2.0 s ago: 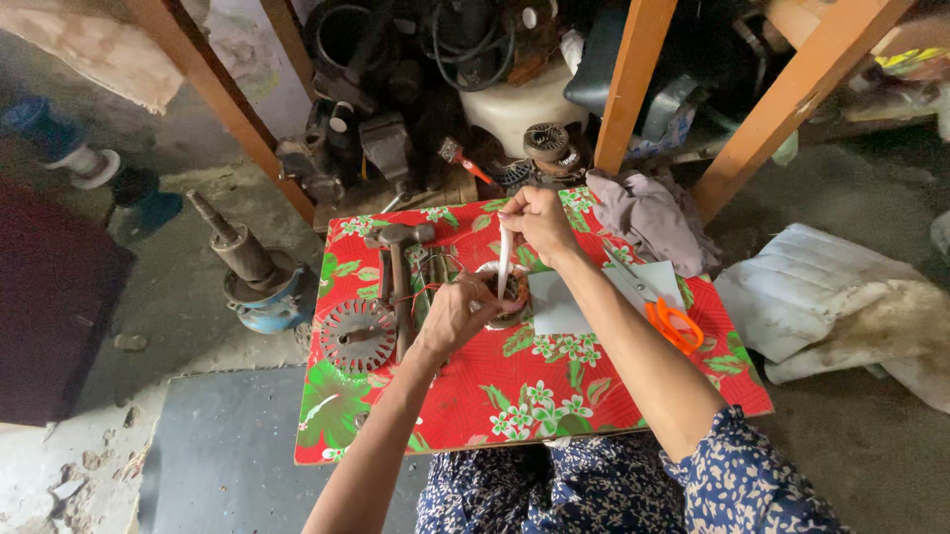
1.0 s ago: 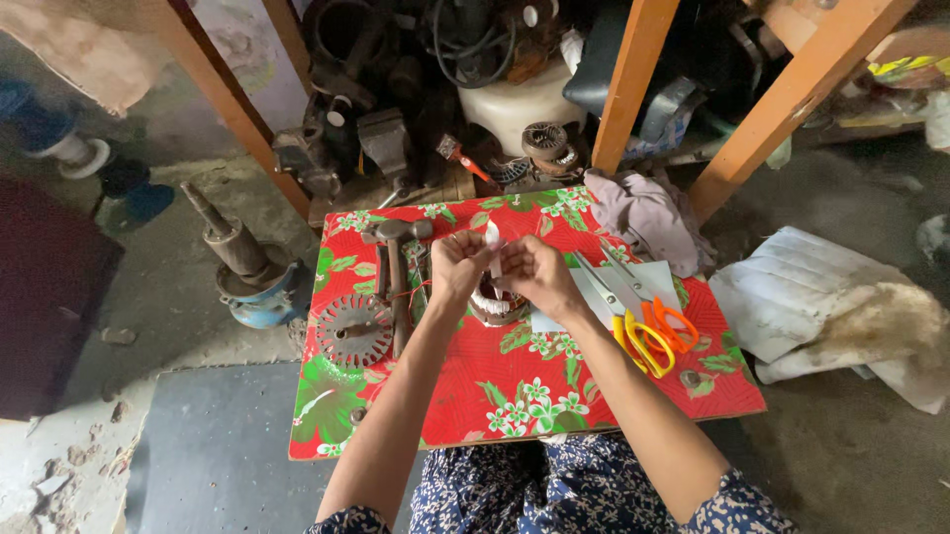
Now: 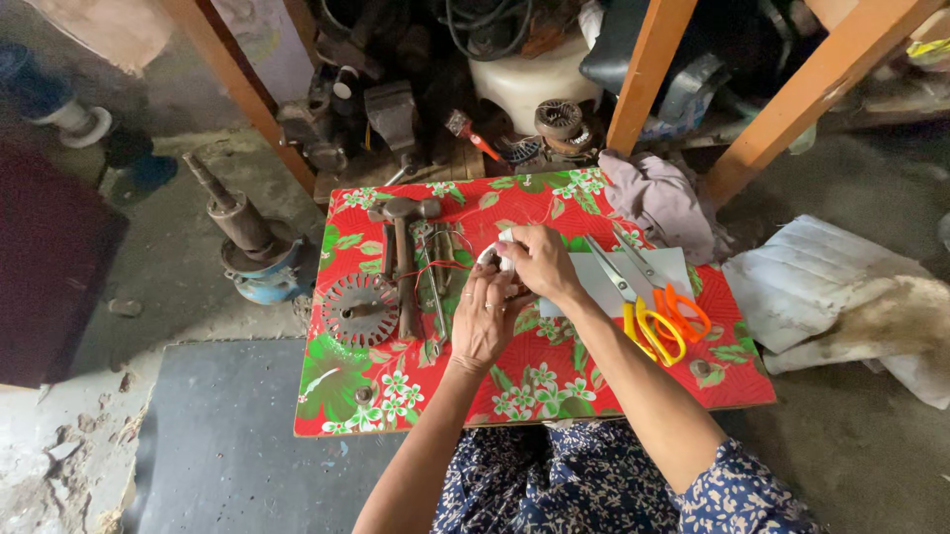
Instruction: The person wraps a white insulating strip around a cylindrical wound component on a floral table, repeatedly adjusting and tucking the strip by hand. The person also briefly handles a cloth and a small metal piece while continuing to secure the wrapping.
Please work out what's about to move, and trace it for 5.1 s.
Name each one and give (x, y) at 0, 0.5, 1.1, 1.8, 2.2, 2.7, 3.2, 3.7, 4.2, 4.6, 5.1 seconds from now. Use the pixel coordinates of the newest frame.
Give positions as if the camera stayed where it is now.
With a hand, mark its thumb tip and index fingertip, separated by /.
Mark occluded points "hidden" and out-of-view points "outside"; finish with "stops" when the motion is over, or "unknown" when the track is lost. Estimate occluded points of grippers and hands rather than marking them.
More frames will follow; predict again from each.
white insulating strip: (506, 248) (508, 250) (510, 245) (512, 229) (504, 236) (502, 235) (507, 236) (510, 221) (514, 258) (512, 272) (515, 266)
left hand: (525, 297)/(510, 277) (514, 299)/(509, 290) (508, 289)/(509, 287) (505, 288)/(505, 283) (514, 287)/(511, 279) (504, 287)/(504, 278) (514, 290)/(508, 279) (513, 258)/(511, 252) (497, 257)/(496, 254) stops
right hand: (499, 246)/(500, 238) (503, 234)/(506, 235) (506, 229)/(505, 227) (504, 226)/(504, 236) (499, 220)/(499, 223) (498, 218)/(498, 219) (498, 224)/(495, 227) (502, 232)/(496, 228) (532, 274)/(528, 267) (524, 311)/(521, 303) (528, 304)/(525, 293)

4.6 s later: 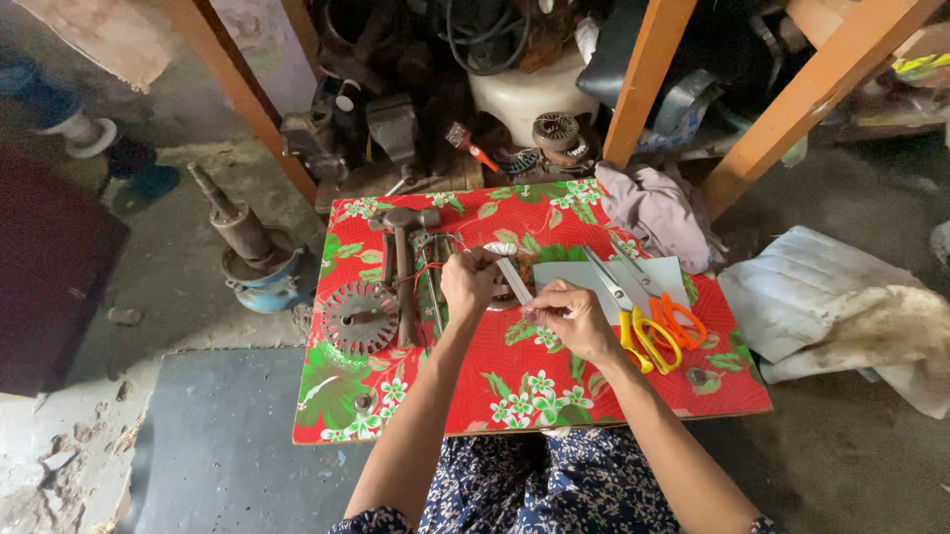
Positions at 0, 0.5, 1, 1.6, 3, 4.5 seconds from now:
right hand: (526, 319)/(523, 311) (530, 312)/(526, 302) (532, 302)/(533, 275) (529, 304)/(536, 288) (527, 301)/(538, 297) (516, 304)/(524, 295)

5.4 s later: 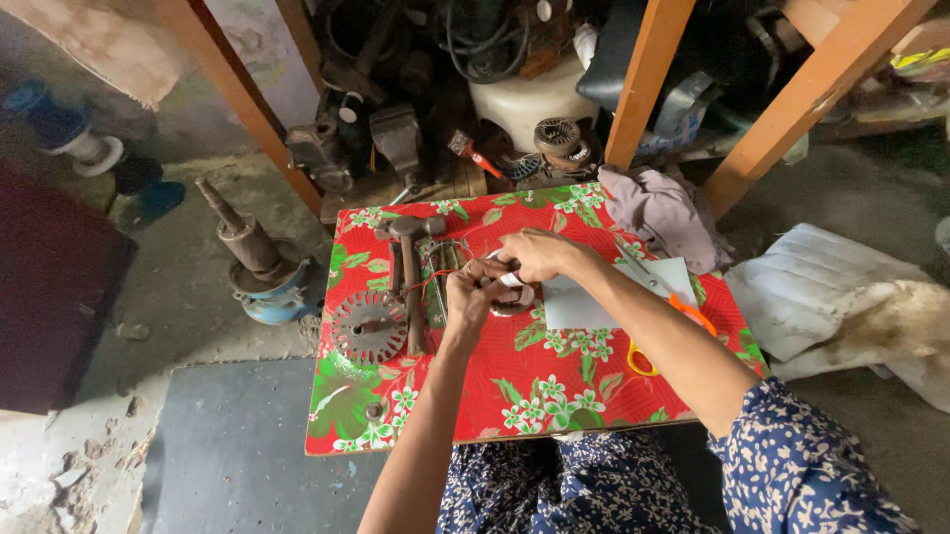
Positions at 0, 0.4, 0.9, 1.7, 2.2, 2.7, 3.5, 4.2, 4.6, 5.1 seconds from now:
right hand: (516, 281)/(512, 271) (511, 279)/(515, 268) (496, 293)/(508, 278) (499, 277)/(510, 264) (523, 257)/(526, 251) (528, 260)/(529, 266) (522, 290)/(533, 274) (529, 291)/(530, 285) stops

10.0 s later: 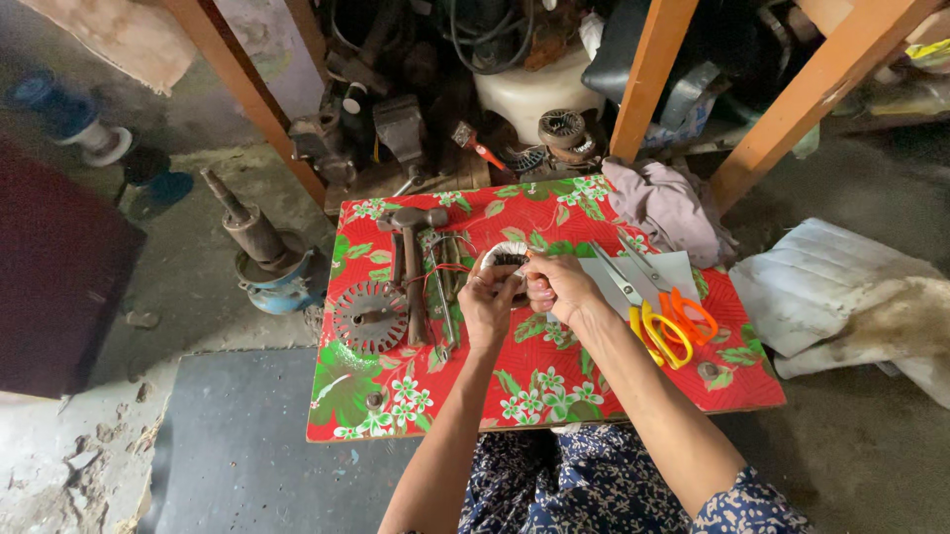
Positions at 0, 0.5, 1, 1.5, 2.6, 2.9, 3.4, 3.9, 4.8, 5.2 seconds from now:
white insulating strip: (520, 274) (520, 277) (521, 279) (510, 267) (512, 265) (519, 271) (519, 274) (516, 281) (513, 271) (499, 288)
left hand: (517, 278)/(513, 269) (515, 278)/(513, 272) (515, 282)/(514, 275) (517, 288)/(521, 284) (516, 279)/(519, 279) (513, 282)/(513, 280) (513, 285)/(511, 281) (519, 304)/(516, 277) (520, 286)/(511, 279) (529, 282)/(525, 271)
right hand: (523, 269)/(544, 275) (524, 270)/(546, 278) (526, 269)/(547, 283) (511, 261)/(524, 269) (515, 273)/(517, 270) (519, 271)/(527, 270) (518, 272)/(525, 270) (519, 265)/(526, 263) (536, 265)/(532, 255) (523, 290)/(520, 280)

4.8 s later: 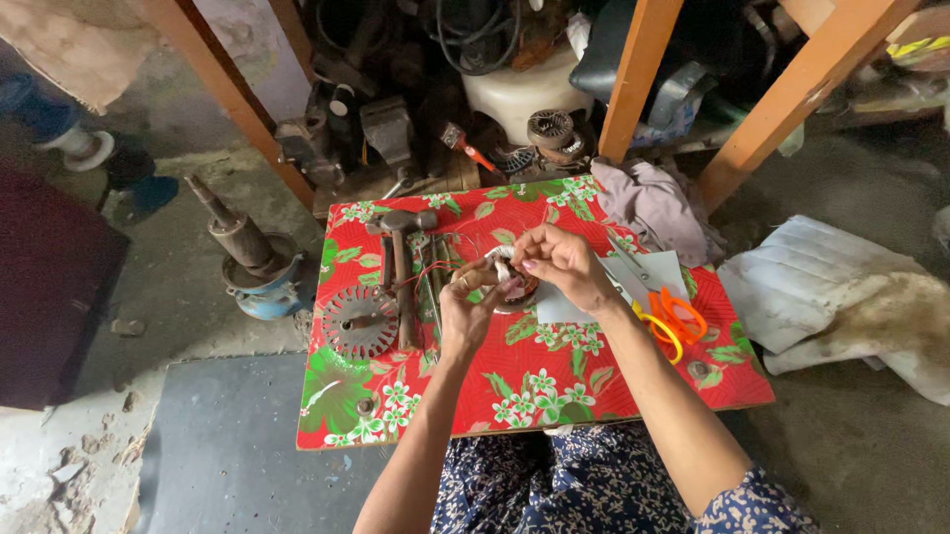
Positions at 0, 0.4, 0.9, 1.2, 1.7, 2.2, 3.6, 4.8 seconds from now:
white insulating strip: (503, 273) (491, 290) (518, 271) (516, 269) (518, 275) (514, 268) (498, 283) (498, 283)
left hand: (511, 287)/(502, 281) (520, 283)/(516, 273) (550, 303)/(511, 237) (540, 287)/(517, 249) (541, 288)/(516, 249) (536, 294)/(503, 244) (534, 321)/(486, 256) (485, 324)/(476, 297)
right hand: (526, 267)/(521, 256) (515, 292)/(511, 282) (518, 258)/(518, 273) (511, 249)/(514, 265) (515, 250)/(518, 264) (507, 242)/(512, 259) (557, 267)/(547, 266) (552, 292)/(546, 285)

